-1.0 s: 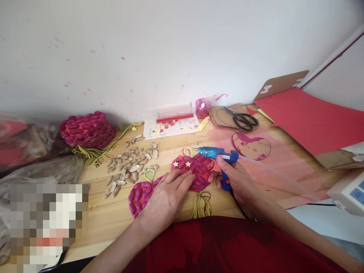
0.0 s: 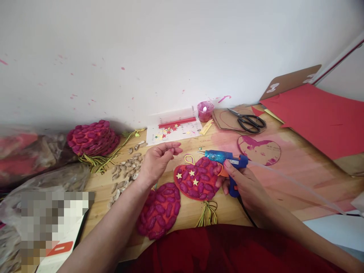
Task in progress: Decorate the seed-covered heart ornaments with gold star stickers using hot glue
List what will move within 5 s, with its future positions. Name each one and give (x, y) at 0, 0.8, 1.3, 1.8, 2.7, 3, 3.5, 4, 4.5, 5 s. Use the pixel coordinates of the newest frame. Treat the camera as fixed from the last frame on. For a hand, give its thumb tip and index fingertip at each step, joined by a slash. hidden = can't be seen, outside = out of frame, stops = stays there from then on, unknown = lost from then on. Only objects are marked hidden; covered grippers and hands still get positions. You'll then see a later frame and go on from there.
blue hot glue gun: (229, 160) (230, 159) (232, 159) (235, 156) (240, 147) stops
left hand: (177, 148)/(179, 144) (181, 145)/(178, 148) (182, 147)/(182, 146) (182, 146)/(182, 146) (208, 169)/(222, 158) (203, 169)/(222, 161) (204, 171)/(223, 163) (213, 172)/(220, 156) (207, 172)/(223, 161) (205, 171)/(225, 162)
right hand: (223, 161)/(219, 174) (224, 160)/(220, 173) (225, 159)/(220, 172) (229, 157)/(222, 170) (221, 163)/(221, 149) (220, 162)/(221, 152) (224, 166)/(225, 162) (222, 162)/(225, 158) (222, 165)/(224, 157) (224, 165)/(224, 162)

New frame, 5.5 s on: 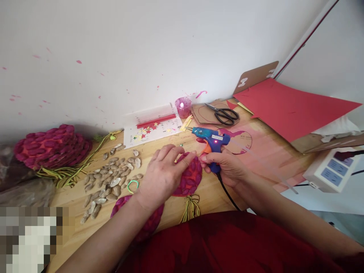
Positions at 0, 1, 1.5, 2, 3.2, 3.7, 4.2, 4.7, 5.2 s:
left hand: (181, 164)/(196, 153) (161, 135)/(168, 135) (160, 136)/(166, 131) (160, 135)/(166, 134) (157, 131)/(160, 126) (133, 140)/(136, 142) (157, 137)/(165, 131) (158, 134)/(165, 133) (159, 133)/(166, 131)
right hand: (201, 159)/(206, 158) (201, 152)/(205, 154) (201, 152)/(206, 154) (200, 151)/(202, 148) stops

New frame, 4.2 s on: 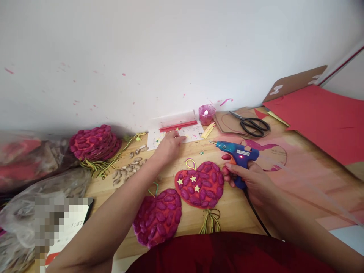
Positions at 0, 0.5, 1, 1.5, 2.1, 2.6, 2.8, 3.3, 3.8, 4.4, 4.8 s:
blue hot glue gun: (240, 153) (240, 153) (240, 153) (240, 153) (240, 153) (240, 153) (240, 153) (235, 156) (217, 166) (211, 174) (216, 200)
gold star sticker: hidden hidden hidden hidden hidden hidden hidden (192, 165) (196, 186) (188, 185) (177, 183)
left hand: (178, 142)/(185, 137) (180, 139)/(186, 139) (180, 138)/(187, 136) (181, 140)/(187, 138) (184, 140)/(186, 139) (185, 141)/(183, 140) (186, 141)/(183, 140) (197, 170)/(188, 163) (199, 190)/(194, 176) (186, 190)/(187, 177) (177, 185)/(178, 175)
right hand: (223, 163)/(224, 158) (224, 162)/(224, 159) (224, 163)/(224, 160) (223, 163)/(224, 160) (224, 163)/(224, 160) (224, 163)/(225, 161) (224, 163)/(225, 160) (217, 169)/(221, 171) (195, 186)/(199, 180) (195, 188)/(202, 197) (205, 211)/(207, 215)

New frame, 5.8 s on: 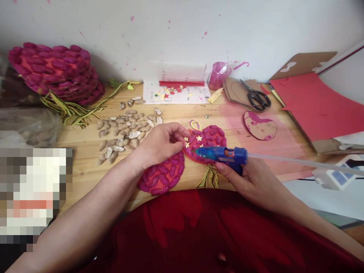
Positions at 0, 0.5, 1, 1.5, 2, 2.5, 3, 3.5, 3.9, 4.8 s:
blue hot glue gun: (228, 156) (227, 156) (228, 155) (242, 143) (242, 141) (240, 141) (240, 141) (240, 141) (240, 140) (251, 137)
gold star sticker: (187, 140) (186, 140) (189, 141) (191, 140) (192, 146) (193, 153) stops
left hand: (185, 147)/(190, 139) (185, 147)/(190, 140) (187, 148)/(190, 142) (186, 148)/(190, 141) (190, 152)/(193, 141) (190, 157)/(195, 146) (191, 151)/(192, 141) (190, 150)/(193, 141) (189, 150)/(194, 141) (192, 147)/(191, 142)
right hand: (216, 163)/(223, 174) (216, 163)/(223, 173) (218, 162)/(224, 170) (230, 148)/(235, 173) (232, 142)/(227, 158) (231, 142)/(226, 158) (231, 142)/(227, 157) (231, 142)/(228, 157) (231, 142)/(228, 157) (241, 136)/(235, 150)

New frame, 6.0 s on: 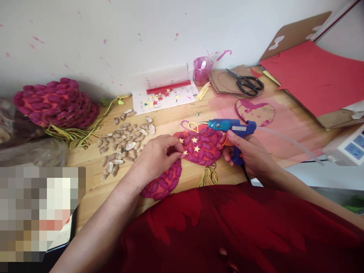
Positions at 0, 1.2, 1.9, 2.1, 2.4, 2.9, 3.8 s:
blue hot glue gun: (237, 128) (235, 128) (236, 128) (236, 128) (241, 127) (241, 127) (246, 126)
left hand: (179, 152)/(182, 153) (184, 144)/(180, 147) (185, 146)/(180, 146) (185, 145)/(180, 145) (175, 137)/(174, 139) (185, 145)/(180, 135) (181, 141)/(178, 137)
right hand: (225, 130)/(224, 144) (224, 131)/(225, 145) (225, 130)/(223, 144) (226, 131)/(224, 145) (230, 128)/(227, 142) (231, 127)/(227, 140) (235, 125)/(230, 133)

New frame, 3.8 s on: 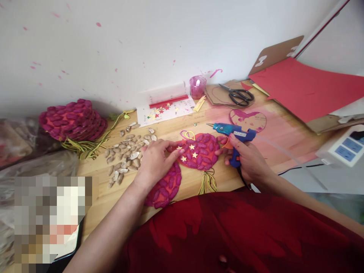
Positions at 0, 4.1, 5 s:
seed-covered heart with gold stars: (198, 152) (76, 132) (128, 148)
gold star sticker: (184, 159) (63, 127) (118, 140)
left hand: (181, 149)/(178, 146) (56, 119)/(64, 132) (114, 130)/(120, 135)

